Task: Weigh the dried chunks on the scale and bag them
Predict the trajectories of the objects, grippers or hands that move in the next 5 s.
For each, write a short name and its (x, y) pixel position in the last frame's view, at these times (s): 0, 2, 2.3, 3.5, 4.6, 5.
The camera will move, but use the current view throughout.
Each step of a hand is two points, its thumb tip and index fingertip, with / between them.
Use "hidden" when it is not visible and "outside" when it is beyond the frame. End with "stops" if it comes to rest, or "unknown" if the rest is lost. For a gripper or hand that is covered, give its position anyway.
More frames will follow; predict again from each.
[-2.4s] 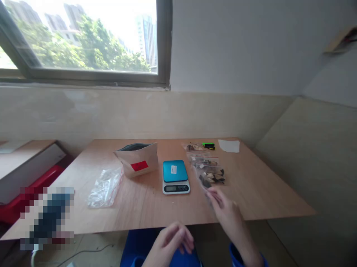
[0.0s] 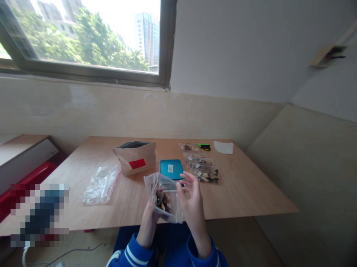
clear zip bag: (165, 199) (148, 194) stops
handful of dried chunks: hidden (154, 181) (154, 155) hidden hidden hidden
right hand: (179, 183)/(181, 177) (157, 178)/(156, 173) (159, 153)/(157, 148) (146, 151)/(137, 151) (143, 214)/(142, 189) (143, 208)/(138, 191)

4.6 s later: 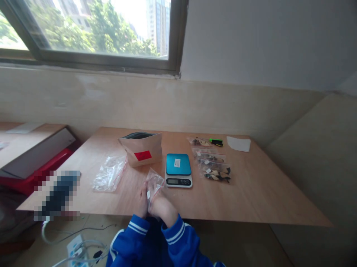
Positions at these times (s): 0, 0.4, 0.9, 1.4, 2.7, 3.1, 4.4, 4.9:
clear zip bag: (152, 186) (152, 186) (154, 194) (153, 194) (151, 192) (152, 190) hidden (154, 193)
handful of dried chunks: hidden hidden hidden hidden hidden hidden (160, 177) (140, 137)
right hand: (147, 206)/(146, 182) (146, 200)/(143, 183) (150, 195)/(145, 189) (150, 192)/(148, 189) (164, 164)/(157, 165) (152, 197)/(145, 195) (161, 178)/(163, 174) (142, 135)/(138, 137)

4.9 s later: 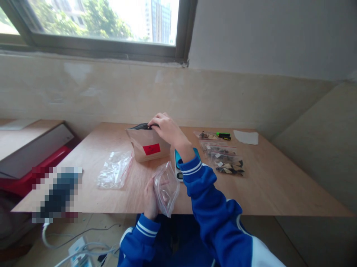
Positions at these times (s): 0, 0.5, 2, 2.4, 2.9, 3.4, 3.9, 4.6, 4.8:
clear zip bag: (166, 188) (162, 193) (114, 171) stops
clear zip bag: (229, 166) (229, 166) (207, 158) (169, 166) (163, 169) (166, 172) (188, 170) (163, 166) (162, 166)
left hand: (153, 176)/(165, 178) (156, 178)/(162, 180) (129, 161)/(131, 161) (182, 171)/(185, 174) (171, 173)/(175, 180) (176, 177)/(177, 188) (164, 173)/(172, 181) (157, 170)/(158, 164) (158, 171)/(156, 163)
right hand: (152, 124)/(148, 127) (213, 152)/(207, 149) (221, 158)/(219, 155) (181, 170)/(176, 170) (173, 175)/(171, 176) (178, 172)/(179, 177) (207, 161)/(208, 164) (171, 167)/(172, 165) (159, 170)/(159, 161)

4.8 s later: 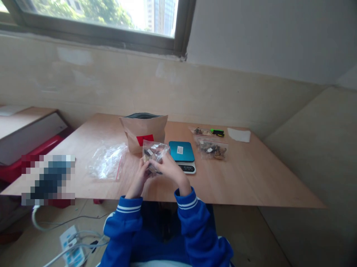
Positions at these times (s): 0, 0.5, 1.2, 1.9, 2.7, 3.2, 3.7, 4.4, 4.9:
clear zip bag: (155, 156) (154, 159) (151, 159) (151, 158) (151, 158) (150, 157) (153, 164) (153, 166) (150, 162)
handful of dried chunks: hidden hidden hidden hidden hidden hidden (150, 162) (155, 166) (156, 139)
left hand: (150, 161)/(149, 154) (147, 159)/(152, 156) (145, 160)/(151, 157) (144, 159)/(150, 154) (142, 160)/(148, 153) (143, 157)/(151, 155) (147, 160)/(149, 159) stops
right hand: (151, 160)/(151, 152) (150, 166)/(144, 156) (151, 159)/(149, 157) (145, 110)/(131, 104) (140, 117)/(136, 112) (160, 147)/(153, 152) (147, 173)/(149, 168) (152, 167)/(150, 165) (155, 143)/(150, 135)

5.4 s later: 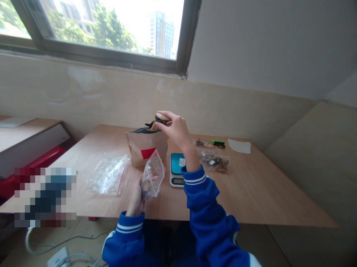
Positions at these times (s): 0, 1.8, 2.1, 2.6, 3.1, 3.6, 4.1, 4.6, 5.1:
clear zip bag: (152, 176) (151, 178) (118, 174) (111, 173) stops
clear zip bag: (215, 161) (215, 161) (215, 161) (215, 161) (215, 161) (214, 159) (175, 163) (162, 171) (159, 172)
handful of dried chunks: hidden (152, 175) (160, 136) hidden hidden hidden hidden hidden hidden
left hand: (148, 175)/(154, 170) (138, 169)/(143, 167) (104, 170)/(110, 171) (98, 161)/(92, 156) (124, 176)/(120, 169) (118, 169)/(124, 168) (177, 182)/(180, 185) (167, 182)/(165, 190) (161, 182)/(165, 183)
right hand: (156, 123)/(155, 114) (149, 184)/(147, 179) (160, 141)/(153, 130) (158, 131)/(151, 119) (212, 158)/(209, 152) (221, 158)/(220, 159) (180, 173)/(177, 172) (167, 182)/(164, 183) (163, 183)/(164, 187)

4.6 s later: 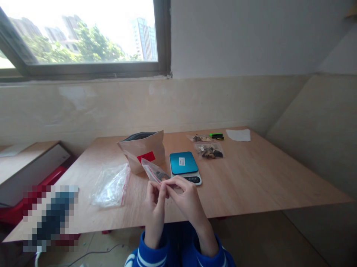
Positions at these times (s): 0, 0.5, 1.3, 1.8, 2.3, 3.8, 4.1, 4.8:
clear zip bag: (157, 174) (155, 175) (177, 178) (164, 178) (156, 178) (149, 178) (148, 179) (151, 180)
handful of dried chunks: hidden hidden hidden hidden hidden (162, 180) (166, 177) (146, 133)
left hand: (164, 184)/(164, 192) (159, 185)/(165, 186) (159, 185)/(166, 190) (163, 183)/(163, 184) (156, 185)/(158, 183) (151, 183)/(149, 177) (147, 181)/(146, 175) (151, 180)/(150, 173)
right hand: (164, 184)/(161, 186) (160, 186)/(163, 190) (192, 167)/(194, 171) (180, 175)/(177, 174) (159, 181)/(155, 178) (154, 186)/(149, 183) (159, 182)/(156, 174) (141, 134)/(137, 130)

